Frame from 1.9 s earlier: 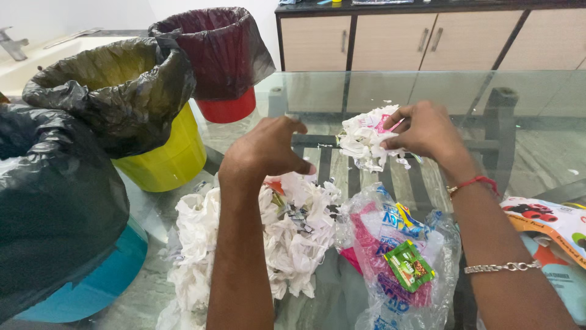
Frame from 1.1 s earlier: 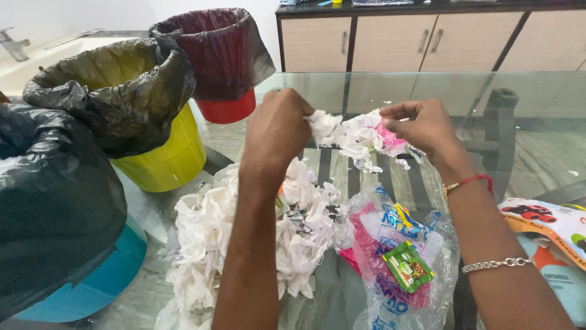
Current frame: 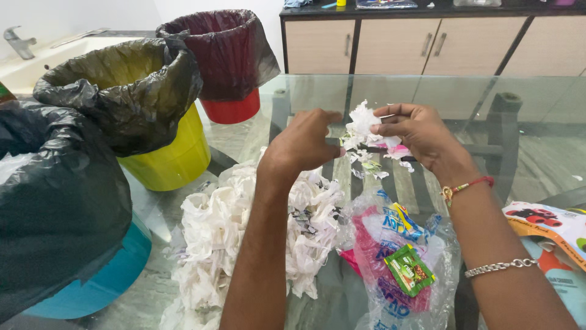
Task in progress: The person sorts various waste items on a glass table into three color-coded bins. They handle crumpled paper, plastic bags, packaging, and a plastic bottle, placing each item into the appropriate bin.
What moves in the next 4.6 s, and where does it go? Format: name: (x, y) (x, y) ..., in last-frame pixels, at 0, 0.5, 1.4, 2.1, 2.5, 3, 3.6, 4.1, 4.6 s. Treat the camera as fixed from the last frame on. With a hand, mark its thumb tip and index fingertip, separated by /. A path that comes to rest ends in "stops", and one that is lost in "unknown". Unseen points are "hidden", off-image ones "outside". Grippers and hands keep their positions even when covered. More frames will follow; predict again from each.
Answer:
torn white tissue piece: (363, 126) (345, 135) hidden hidden hidden hidden hidden hidden hidden
tiny paper scraps: hidden hidden (370, 173) (360, 172) (370, 176) (354, 134) (306, 147) (280, 180) hidden
left hand: (343, 152)/(339, 118) (337, 124)/(340, 114) (315, 175)/(311, 129) (316, 180)/(313, 136) (324, 169)/(319, 128) (355, 116)/(342, 145) (309, 147)/(304, 144) (267, 173)/(266, 159) (278, 182)/(280, 164)
right hand: (374, 128)/(375, 115) (364, 123)/(360, 127) (384, 161)/(379, 154) (360, 180)/(354, 171) (374, 174)/(369, 172) (362, 132)/(356, 128) (315, 145)/(314, 115) (293, 187)/(286, 178) (302, 186)/(296, 175)

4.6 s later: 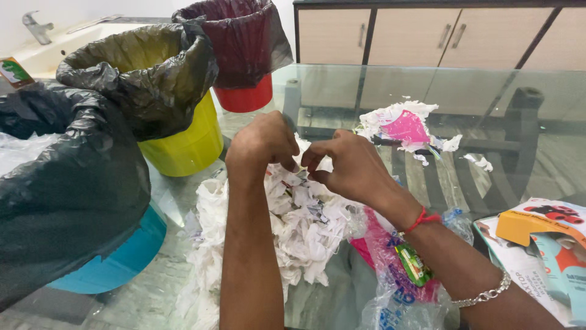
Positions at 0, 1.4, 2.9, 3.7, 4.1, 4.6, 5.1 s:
pink and white wrapper: (407, 127) (427, 136) (391, 167) (438, 249) stops
clear plastic bag with blue print: (412, 275) (412, 275) (423, 239) (428, 246) stops
green sachet: (413, 264) (413, 264) (434, 216) (436, 235) stops
crumpled white paper wad: hidden hidden hidden (409, 138) (409, 138) (406, 142) (405, 125)
left hand: (290, 171)/(291, 153) (408, 129)/(394, 91) (365, 151)/(364, 155) (372, 142)/(374, 136) (392, 209)/(387, 182) (387, 151)/(374, 115) (403, 135)/(377, 110)
right hand: (314, 175)/(308, 165) (449, 106)/(439, 84) (448, 181)/(430, 179) (422, 140)/(420, 124) (439, 151)/(446, 123) (421, 158)/(422, 145) (416, 146)/(424, 140)

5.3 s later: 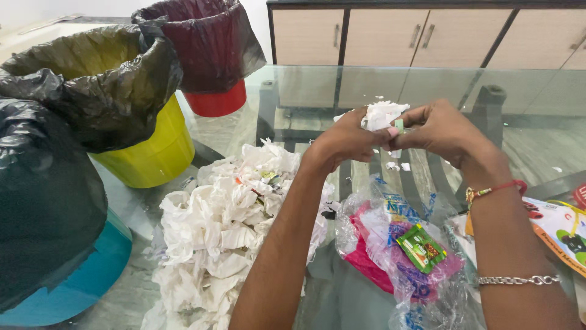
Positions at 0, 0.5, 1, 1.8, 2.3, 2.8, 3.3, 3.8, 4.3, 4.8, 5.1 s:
small dark pen cap: hidden (361, 137) (348, 138) hidden hidden (224, 133) (235, 130) (343, 102) (573, 208) outside hidden
crumpled white paper wad: (382, 122) (367, 118) (343, 110) (280, 119) (257, 158) hidden hidden hidden hidden hidden hidden
left hand: (394, 133)/(386, 130) (362, 118)/(370, 120) (355, 102)/(360, 117) (281, 138)/(271, 130) (227, 163)/(243, 140) (228, 160)/(222, 123) (224, 131)/(218, 92) (327, 103)/(324, 86) (365, 140)/(356, 118) (343, 141)/(343, 133) (350, 131)/(324, 116)
right hand: (393, 147)/(388, 138) (386, 118)/(388, 104) (361, 131)/(371, 116) (319, 162)/(305, 133) (331, 159)/(326, 138) (334, 155)/(328, 135) (317, 147)/(314, 117) (357, 105)/(356, 95) outside/(583, 188) (564, 184)/(576, 151) (439, 163)/(460, 142)

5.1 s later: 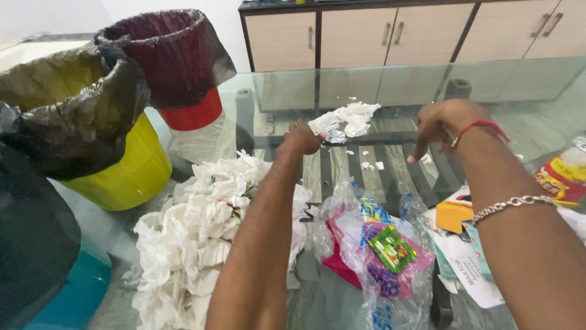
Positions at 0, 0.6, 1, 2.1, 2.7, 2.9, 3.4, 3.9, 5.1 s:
blue bin with black liner: (38, 240) (38, 240) (38, 240) (38, 240) (38, 240) (38, 240) (38, 240) (38, 240) outside
clump of white paper scraps: (346, 121) (342, 110) (344, 121) (317, 151) (289, 140) (270, 136) (193, 206) (171, 223) hidden
left hand: (325, 134)/(299, 120) (321, 97)/(306, 100) (330, 102)/(326, 102) (304, 118)/(309, 130) (289, 89)/(289, 108) (258, 80)/(267, 116) (172, 193)/(164, 171) (128, 213)/(117, 199) outside
right hand: (412, 162)/(431, 139) (361, 109)/(365, 102) (345, 97)/(338, 108) (312, 170)/(305, 142) (291, 157)/(280, 143) (273, 152)/(259, 130) (217, 213)/(193, 181) (225, 237)/(173, 189) (404, 297)/(368, 197)

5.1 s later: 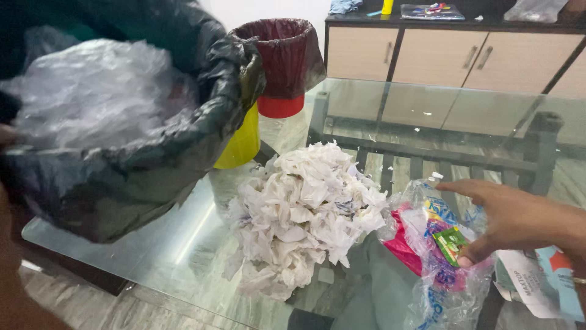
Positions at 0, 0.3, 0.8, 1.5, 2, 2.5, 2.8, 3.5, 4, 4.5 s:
blue bin with black liner: (119, 119) (275, 74) (444, 78) (431, 110) (432, 122) (442, 115) (441, 123) (461, 129) (465, 119) (460, 119)
pink and white wrapper: (451, 252) (451, 252) hidden hidden hidden (575, 148) outside hidden hidden hidden
clear plastic bag with blue print: (441, 255) (441, 255) (441, 255) (438, 262) (466, 255) (523, 213) (516, 116) (424, 107) (414, 96) (423, 77)
green sachet: (451, 246) (451, 246) (451, 246) (448, 237) (484, 222) (582, 163) outside hidden hidden hidden
crimson and white plastic bag: (407, 238) (407, 238) (407, 238) (408, 244) (424, 250) (478, 195) (507, 162) (434, 162) (425, 136) (448, 143)
left hand: (47, 132)/(40, 135) (184, 27)/(175, 42) (380, 69)/(353, 66) (377, 118)/(358, 105) (373, 125)/(356, 116) (376, 124)/(360, 112) (383, 130)/(370, 125) (392, 129)/(383, 123) (395, 127)/(388, 123) (390, 123)/(384, 118)
right hand: (461, 265)/(439, 186) (458, 265)/(431, 191) (455, 267)/(439, 198) (455, 252)/(437, 207) (484, 237)/(479, 217) (579, 168)/(571, 157) outside (442, 119)/(443, 99) (421, 111)/(418, 110) (447, 99)/(455, 63)

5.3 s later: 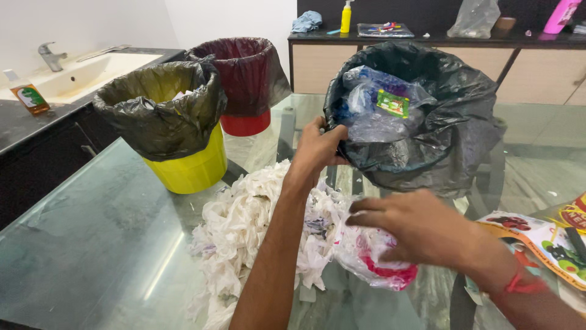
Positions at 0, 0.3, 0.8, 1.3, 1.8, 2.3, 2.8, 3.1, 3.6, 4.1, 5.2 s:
blue bin with black liner: (412, 119) (412, 118) (410, 115) (419, 125) (411, 119) (400, 116) (418, 86) (408, 68) (322, 67) (154, 144) (70, 201)
clear plastic bag with blue print: (383, 105) (383, 103) (382, 104) (362, 111) (365, 106) (368, 99) (371, 93) (363, 62) hidden hidden hidden
crimson and white plastic bag: (375, 257) (394, 277) (471, 196) (400, 106) (380, 136) (385, 122) (393, 97) (384, 69) (273, 15) (64, 97) (24, 173)
left hand: (345, 128)/(343, 125) (346, 130)/(341, 128) (344, 130)/(341, 126) (351, 133)/(347, 130) (349, 133)/(347, 125) (349, 133)/(347, 126) (345, 114)/(343, 112) (324, 100)/(324, 101) (184, 39)/(197, 56) outside outside
right hand: (382, 265)/(345, 221) (397, 279)/(375, 260) (466, 192)/(442, 166) (400, 117)/(399, 101) (372, 132)/(373, 117) (374, 134)/(366, 125) (395, 77)/(395, 57) (558, 48)/(562, 47) (481, 99)/(481, 100) (398, 134)/(400, 132) (265, 133)/(271, 118)

